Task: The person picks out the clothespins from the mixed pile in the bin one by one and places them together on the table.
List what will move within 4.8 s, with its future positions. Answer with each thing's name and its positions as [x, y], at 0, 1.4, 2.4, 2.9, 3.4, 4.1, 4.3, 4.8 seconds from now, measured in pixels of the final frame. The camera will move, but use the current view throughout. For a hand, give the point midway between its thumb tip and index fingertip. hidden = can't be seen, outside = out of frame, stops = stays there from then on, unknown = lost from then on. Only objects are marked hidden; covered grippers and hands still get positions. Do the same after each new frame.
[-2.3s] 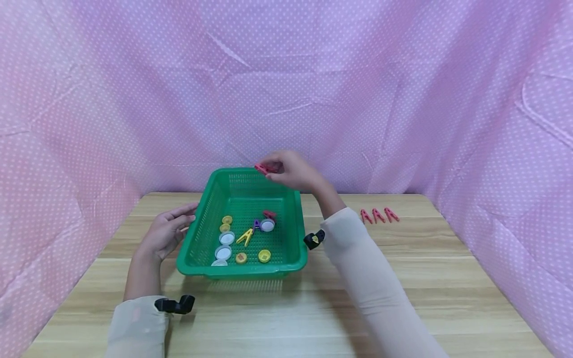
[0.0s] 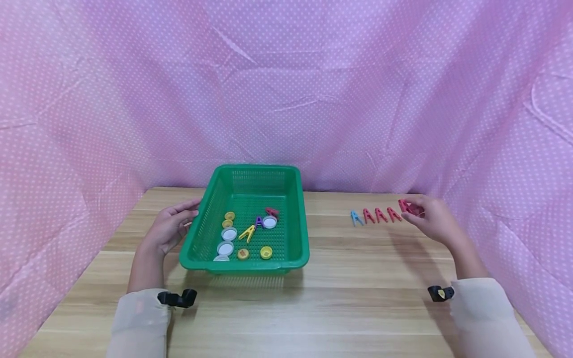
red clothespin: [406, 207] [409, 225] [407, 233] stops
right hand: [403, 209] [406, 227] [403, 238] [405, 239] [405, 239] [402, 231] [399, 227] [384, 217]

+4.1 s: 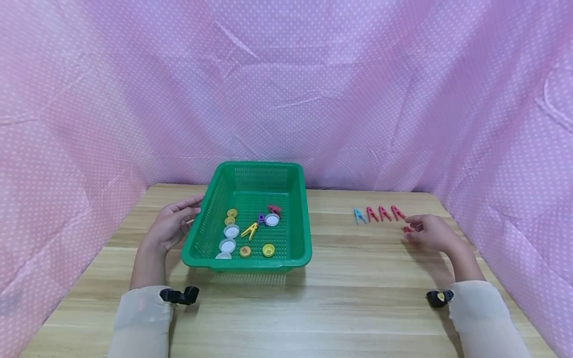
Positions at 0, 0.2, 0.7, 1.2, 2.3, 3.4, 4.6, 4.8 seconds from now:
right hand: [406, 230] [404, 226] [388, 215] [360, 196] [293, 187] [268, 203] [270, 216] [266, 218]

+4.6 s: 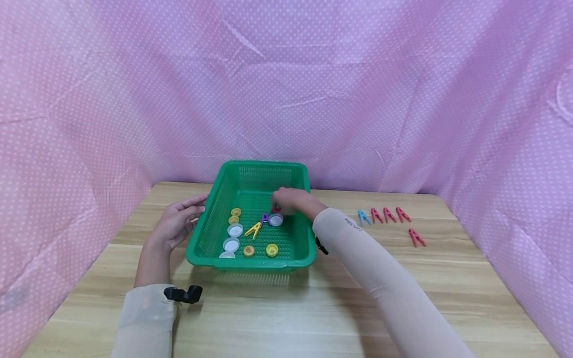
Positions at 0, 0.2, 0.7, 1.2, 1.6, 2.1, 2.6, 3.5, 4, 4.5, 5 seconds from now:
red clothespin: [276, 210] [274, 212] [271, 217] [273, 217] [273, 217] [272, 217] [270, 213] [266, 210] [270, 208] [282, 204] [306, 203]
right hand: [274, 216] [271, 218] [267, 217] [270, 222] [271, 222] [270, 221] [269, 218] [263, 215] [265, 213] [278, 209] [303, 209]

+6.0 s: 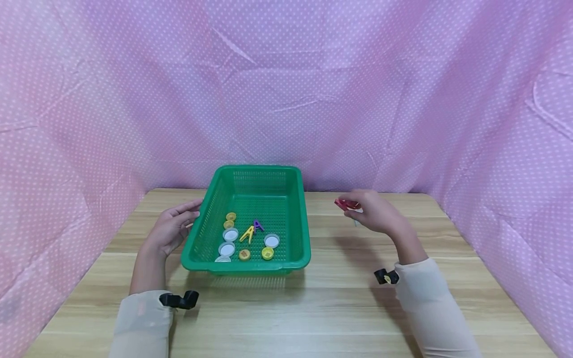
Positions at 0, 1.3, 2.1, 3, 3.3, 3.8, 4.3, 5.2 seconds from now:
red clothespin: [343, 205] [383, 211] [393, 221] [387, 229] [387, 230] [388, 231] stops
right hand: [341, 210] [383, 212] [391, 226] [387, 233] [388, 232] [388, 233] [390, 236] [391, 224]

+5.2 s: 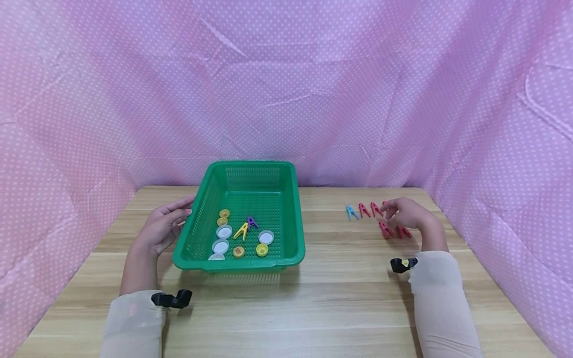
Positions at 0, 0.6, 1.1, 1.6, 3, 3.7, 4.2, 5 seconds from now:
right hand: [385, 219] [366, 208] [336, 197] [299, 194] [242, 221] [237, 231] [239, 235] [244, 230]

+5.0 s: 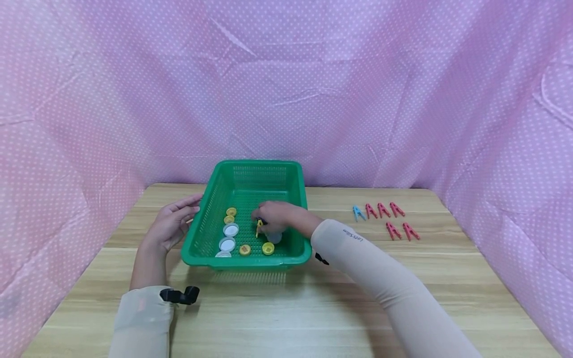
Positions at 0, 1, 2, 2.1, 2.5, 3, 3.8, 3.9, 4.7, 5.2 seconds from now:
yellow clothespin: [259, 228] [261, 227] [258, 227] [257, 226] [254, 217] [263, 206] [300, 199] [305, 199] [343, 207] [359, 216]
right hand: [251, 229] [253, 235] [254, 231] [254, 229] [251, 220] [260, 211] [299, 203] [305, 203] [342, 210] [359, 220]

